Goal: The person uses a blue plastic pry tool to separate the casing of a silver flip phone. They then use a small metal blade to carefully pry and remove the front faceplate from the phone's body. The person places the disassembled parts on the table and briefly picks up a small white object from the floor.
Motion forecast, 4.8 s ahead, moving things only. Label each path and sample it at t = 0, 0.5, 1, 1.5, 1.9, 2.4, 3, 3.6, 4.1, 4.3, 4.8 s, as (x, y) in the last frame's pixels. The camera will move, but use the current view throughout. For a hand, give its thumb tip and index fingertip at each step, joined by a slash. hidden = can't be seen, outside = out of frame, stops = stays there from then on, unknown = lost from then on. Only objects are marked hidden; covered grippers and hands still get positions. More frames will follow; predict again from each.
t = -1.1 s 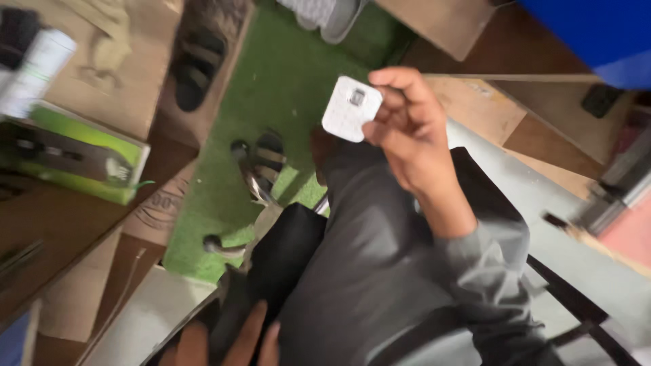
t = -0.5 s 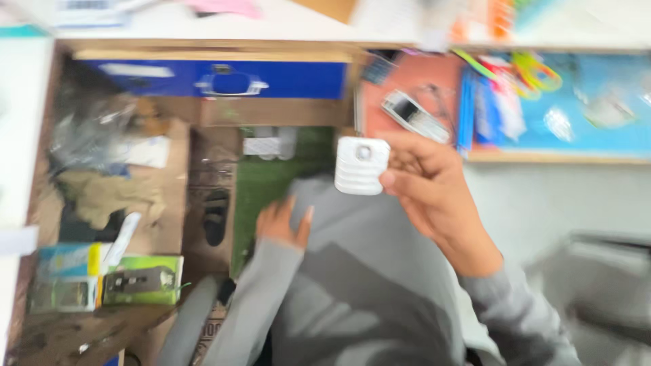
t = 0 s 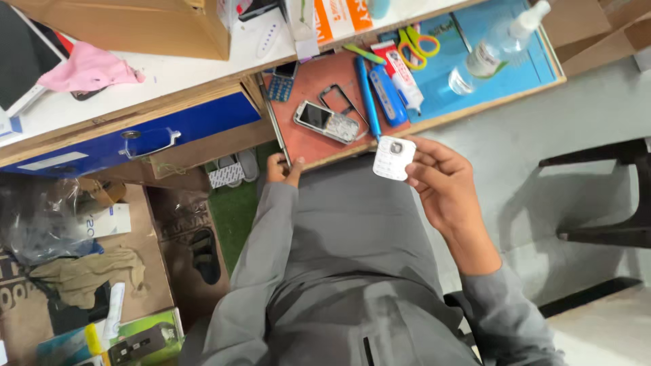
white phone keypad: (394, 159) (431, 136) (427, 98) (389, 73) stops
wooden pull-out work tray: (407, 81) (440, 78) (456, 70) (466, 67) stops
silver phone body: (327, 122) (327, 122) (327, 122) (327, 122) (371, 156) (363, 166) (385, 174) stops
silver phone faceplate: (344, 109) (344, 109) (344, 109) (344, 109) (344, 109) (344, 109) (402, 141) (408, 146) (380, 143) (385, 139) (390, 129)
clear spray bottle: (490, 56) (490, 56) (490, 56) (490, 56) (490, 56) (490, 56) (604, 78) (604, 78) outside (508, 202) (475, 215)
left hand: (303, 158)/(288, 155) (328, 184)/(314, 171) (341, 184)/(329, 176) (341, 182)/(317, 159) (350, 157)/(375, 129) (352, 153)/(374, 129) (394, 135)/(383, 95) (399, 134)/(402, 92) (378, 136)/(404, 94) (378, 131)/(415, 85) (378, 118)/(430, 67)
right hand: (412, 165)/(407, 138) (449, 148)/(448, 119) (445, 109)/(445, 81) (435, 104)/(442, 87) (420, 147)/(433, 128) (480, 131)/(504, 123) (568, 86)/outside (569, 88)/outside (583, 138)/outside (459, 209)/(529, 149) (429, 232)/(474, 179)

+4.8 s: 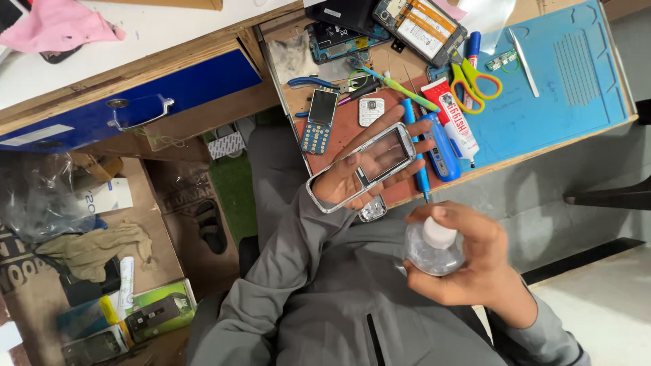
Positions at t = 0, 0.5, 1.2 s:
silver phone faceplate: (362, 168) (356, 165) (381, 159)
clear spray bottle: (434, 247) (452, 245) (446, 247)
left hand: (352, 158)/(400, 109) (350, 157)/(388, 108) (396, 172)/(389, 129)
right hand: (409, 258)/(441, 211) (423, 255)/(477, 205) (419, 253)/(453, 198)

